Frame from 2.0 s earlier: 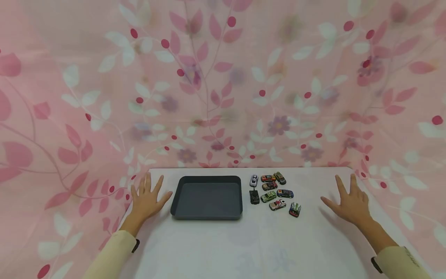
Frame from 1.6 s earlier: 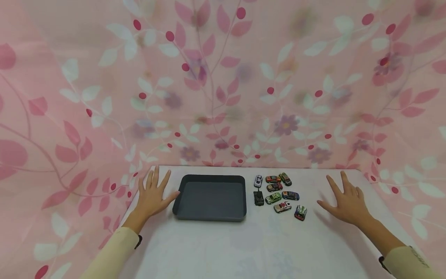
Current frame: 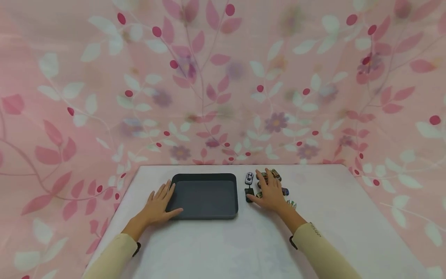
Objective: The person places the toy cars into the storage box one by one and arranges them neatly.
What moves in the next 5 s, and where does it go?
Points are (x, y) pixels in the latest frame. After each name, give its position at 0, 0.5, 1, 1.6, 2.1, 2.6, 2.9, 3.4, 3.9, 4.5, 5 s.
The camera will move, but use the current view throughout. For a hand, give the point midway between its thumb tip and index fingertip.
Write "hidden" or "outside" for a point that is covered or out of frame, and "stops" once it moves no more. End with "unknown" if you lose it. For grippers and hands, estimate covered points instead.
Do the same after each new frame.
dark green toy tank: (249, 194) (249, 194) (249, 192) (248, 192) (248, 191) (246, 190) (246, 189) (246, 179) (229, 183) (214, 190) (204, 199)
right hand: (252, 183) (248, 187) (246, 193) (245, 194) (244, 193) (243, 192) (244, 191) (242, 180) (226, 184) (211, 192) (201, 201)

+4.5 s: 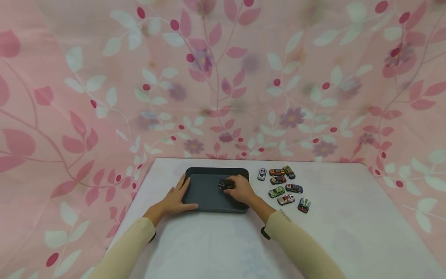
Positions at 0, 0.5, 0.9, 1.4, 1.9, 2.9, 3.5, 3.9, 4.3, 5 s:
dark green toy tank: (226, 184) (217, 193) (213, 194) (205, 194) (203, 194) (201, 195) stops
right hand: (223, 187) (213, 195) (210, 196) (203, 196) (200, 197) (199, 195) (196, 196) stops

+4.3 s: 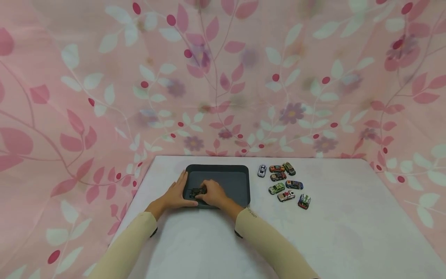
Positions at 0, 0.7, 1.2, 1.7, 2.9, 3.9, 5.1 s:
right hand: (196, 194) (195, 194) (196, 183) (215, 175) (250, 172) (279, 165) (288, 165)

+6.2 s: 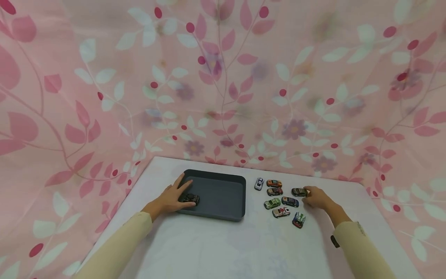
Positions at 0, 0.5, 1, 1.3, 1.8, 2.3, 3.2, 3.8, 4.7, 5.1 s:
olive green and black toy car: (300, 192) (298, 192) (295, 189) (293, 187) (292, 186) (295, 187) (296, 185) (283, 175) (240, 168) (227, 174)
right hand: (303, 195) (301, 196) (297, 194) (295, 192) (294, 191) (295, 191) (295, 187) (281, 177) (239, 170) (224, 176)

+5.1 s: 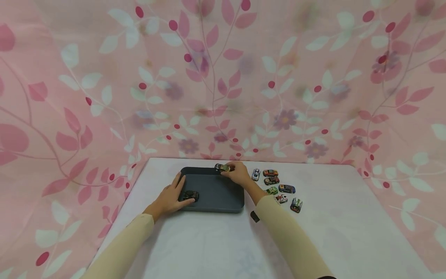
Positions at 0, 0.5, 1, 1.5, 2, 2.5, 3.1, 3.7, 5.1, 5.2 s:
olive green and black toy car: (223, 168) (206, 179) (200, 183) (199, 186) stops
right hand: (221, 171) (205, 182) (200, 185) stops

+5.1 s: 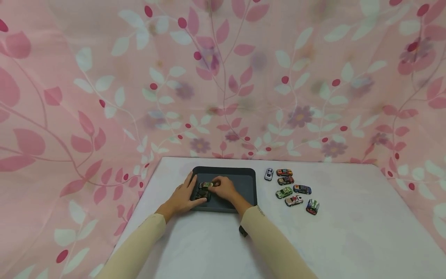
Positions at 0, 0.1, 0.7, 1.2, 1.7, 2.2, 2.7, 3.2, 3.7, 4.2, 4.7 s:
right hand: (208, 186) (209, 185) (218, 175) unknown

